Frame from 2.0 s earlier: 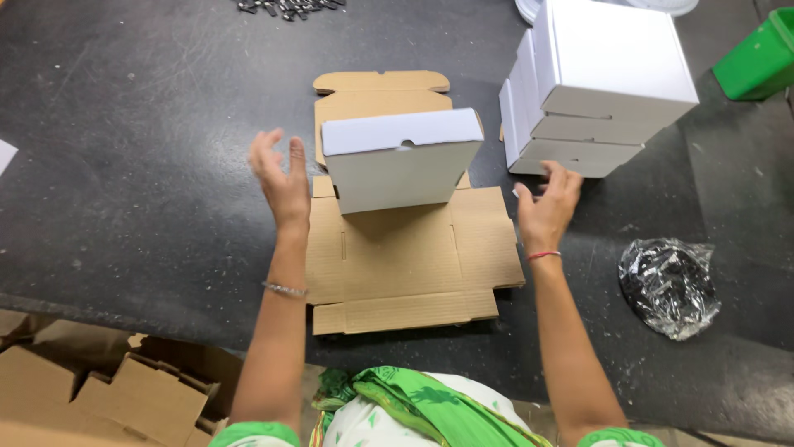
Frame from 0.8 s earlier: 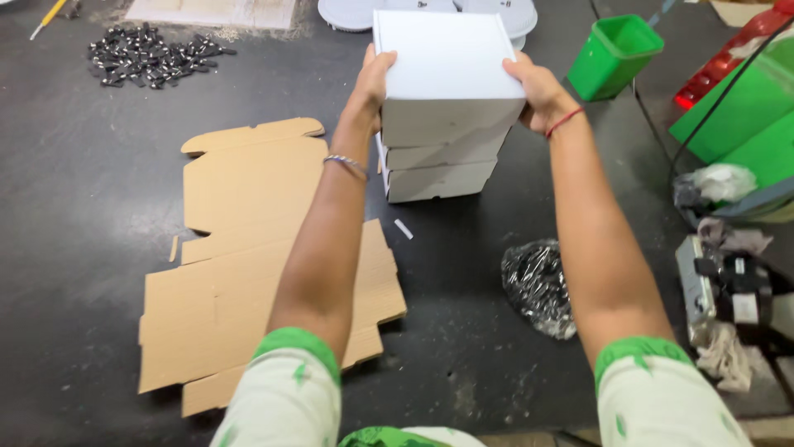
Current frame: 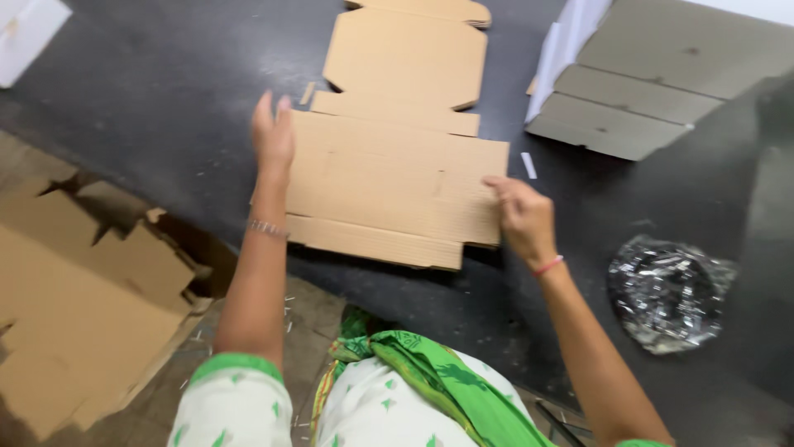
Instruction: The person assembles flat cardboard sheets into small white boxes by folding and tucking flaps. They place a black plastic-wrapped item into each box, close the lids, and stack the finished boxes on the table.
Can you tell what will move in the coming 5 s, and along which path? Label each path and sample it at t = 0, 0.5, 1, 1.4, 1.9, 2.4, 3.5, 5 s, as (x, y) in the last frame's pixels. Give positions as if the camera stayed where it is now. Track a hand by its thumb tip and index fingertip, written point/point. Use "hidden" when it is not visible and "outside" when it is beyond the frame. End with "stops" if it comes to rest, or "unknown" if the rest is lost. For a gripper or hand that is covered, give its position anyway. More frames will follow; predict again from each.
foldable brown and white cardboard box blank: (391, 143) (391, 143) (373, 142) (373, 140) (372, 135) (389, 144) (383, 140) (329, 142)
left hand: (287, 88)/(266, 79) (150, 200)/(161, 186) (306, 182)/(285, 160) (304, 182)/(310, 165) (416, 236)/(398, 188) (362, 137)/(345, 124) (346, 54)/(365, 94) (330, 230)/(344, 199)
right hand: (503, 187)/(492, 182) (248, 253)/(247, 260) (508, 214)/(541, 213) (525, 224)/(520, 208) (416, 220)/(454, 187) (498, 142)/(475, 143) (511, 102)/(474, 123) (349, 270)/(353, 235)

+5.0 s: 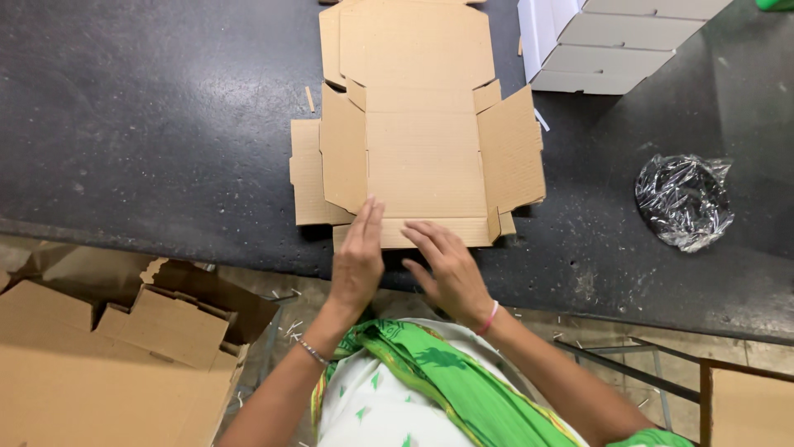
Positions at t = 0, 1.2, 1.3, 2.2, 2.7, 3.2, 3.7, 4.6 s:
left hand: (370, 232)/(379, 196) (327, 83)/(357, 95) (329, 85)/(363, 106) (380, 131)/(367, 117) (363, 128)/(363, 117) (366, 126)/(361, 114) (382, 135)/(349, 107) (374, 127)/(339, 99)
right hand: (406, 263)/(405, 227) (441, 223)/(431, 215) (440, 223)/(431, 217) (436, 225)/(429, 216) (398, 238)/(369, 187) (402, 237)/(366, 171) (394, 233)/(389, 201) (382, 241)/(390, 189)

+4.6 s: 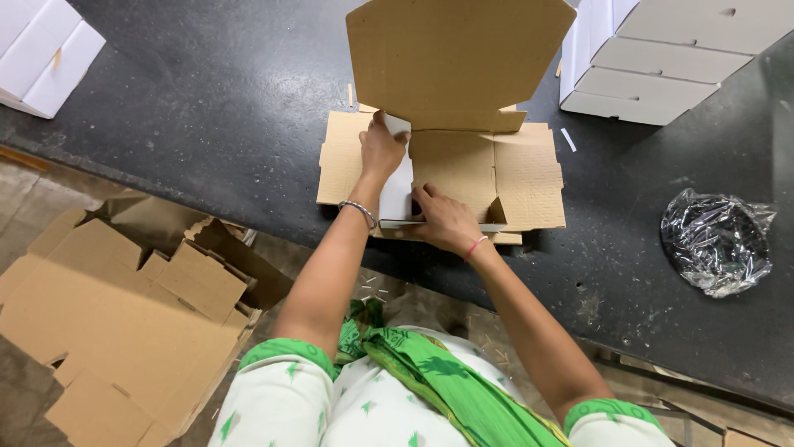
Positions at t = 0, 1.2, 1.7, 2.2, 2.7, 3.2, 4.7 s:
left hand: (410, 129)/(382, 100) (407, 126)/(379, 123) (383, 127)/(376, 120) (386, 148)/(374, 111) (382, 199)/(364, 144) (490, 173)/(493, 120) (499, 228)/(502, 134)
right hand: (400, 235)/(416, 189) (416, 105)/(394, 135) (406, 235)/(407, 219) (403, 233)/(407, 217) (405, 235)/(406, 219) (534, 180)/(549, 168) (515, 177)/(506, 169)

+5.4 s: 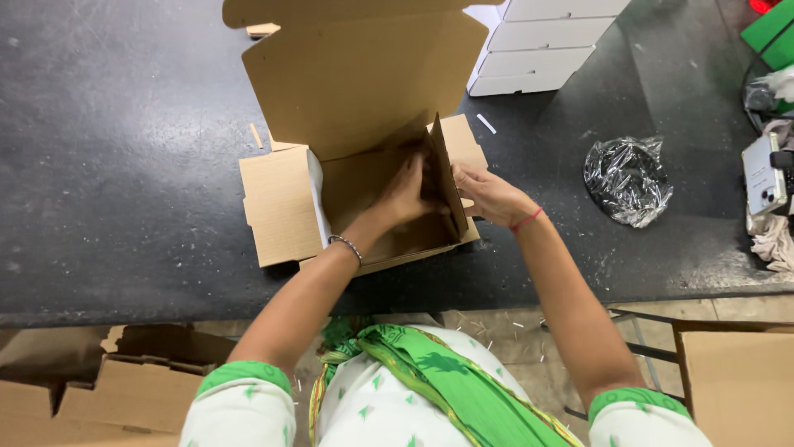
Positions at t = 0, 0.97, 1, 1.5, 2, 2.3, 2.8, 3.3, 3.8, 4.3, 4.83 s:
foldable brown and white cardboard box blank: (375, 161) (377, 158) (377, 159) (374, 165) (378, 165) (378, 164) (384, 157) (361, 166) (334, 168) (355, 165) (353, 164)
black plastic-wrapped round item: (628, 180) (628, 180) (628, 180) (628, 180) (628, 180) (628, 180) (628, 180) (628, 180) (627, 175) (564, 228) (525, 273)
left hand: (446, 213)/(428, 150) (431, 207)/(439, 185) (425, 202)/(440, 183) (431, 155)/(450, 154) (443, 158)/(439, 163) (437, 165)/(441, 174) (433, 157)/(448, 141) (305, 163)/(288, 157) (311, 241)/(264, 214) (307, 219)/(286, 215) (295, 221)/(286, 209)
right hand: (455, 167)/(436, 172) (436, 178)/(438, 175) (433, 180)/(437, 176) (418, 197)/(446, 180) (443, 205)/(453, 194) (441, 199)/(455, 192) (449, 215)/(461, 199) (431, 212)/(433, 212) (580, 172)/(612, 152) (558, 207)/(568, 182) (516, 246)/(519, 216)

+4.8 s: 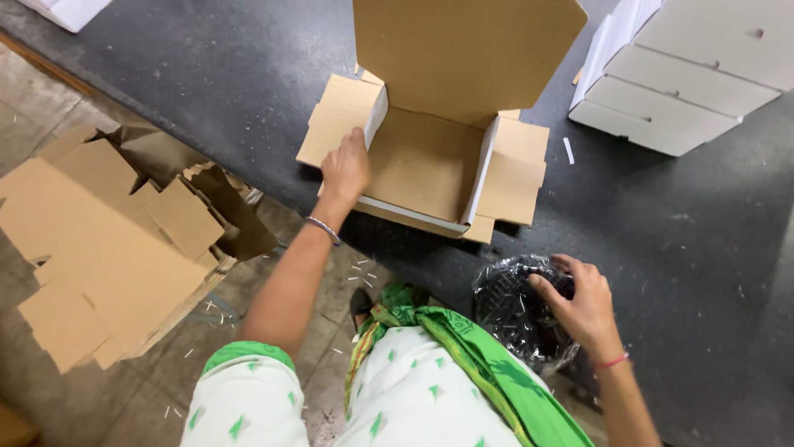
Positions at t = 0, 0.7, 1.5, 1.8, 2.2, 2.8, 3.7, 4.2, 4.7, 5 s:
foldable brown and white cardboard box blank: (432, 130) (435, 127) (434, 116) (421, 159) (424, 151) (452, 52) (453, 47) stops
black plastic-wrapped round item: (527, 310) (475, 148) (424, 150) hidden hidden hidden hidden hidden hidden hidden
left hand: (359, 151)/(357, 138) (385, 113)/(381, 96) (403, 65)/(389, 37) (361, 154)/(370, 139) (360, 198)/(373, 145) (408, 1)/outside outside (388, 36)/outside (395, 19)/outside (394, 22)/(395, 3)
right hand: (534, 281)/(557, 257) (512, 127)/(519, 109) (517, 104)/(537, 71) (500, 195)/(487, 170) (465, 233)/(482, 178) (553, 38)/(564, 18) (554, 19)/outside (533, 77)/outside (546, 59)/(558, 4) (546, 66)/(545, 42)

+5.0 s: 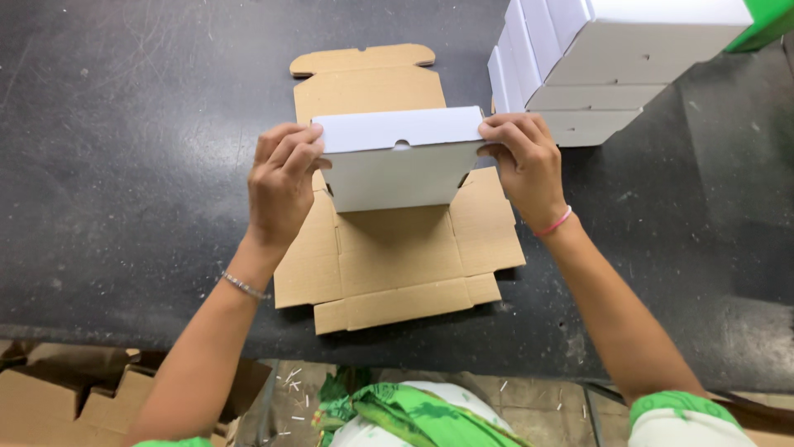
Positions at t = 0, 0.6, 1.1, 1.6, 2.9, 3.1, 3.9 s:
foldable brown and white cardboard box blank: (397, 156) (403, 159) (410, 159) (415, 156) (725, 29) outside outside
left hand: (323, 155)/(321, 144) (408, 79)/(383, 76) (415, 83)/(385, 120) (419, 81)/(389, 123) (665, 117)/outside outside (592, 36)/outside
right hand: (486, 146)/(481, 132) (421, 61)/(427, 61) (542, 116)/(540, 113) (340, 264)/(331, 232) outside outside outside

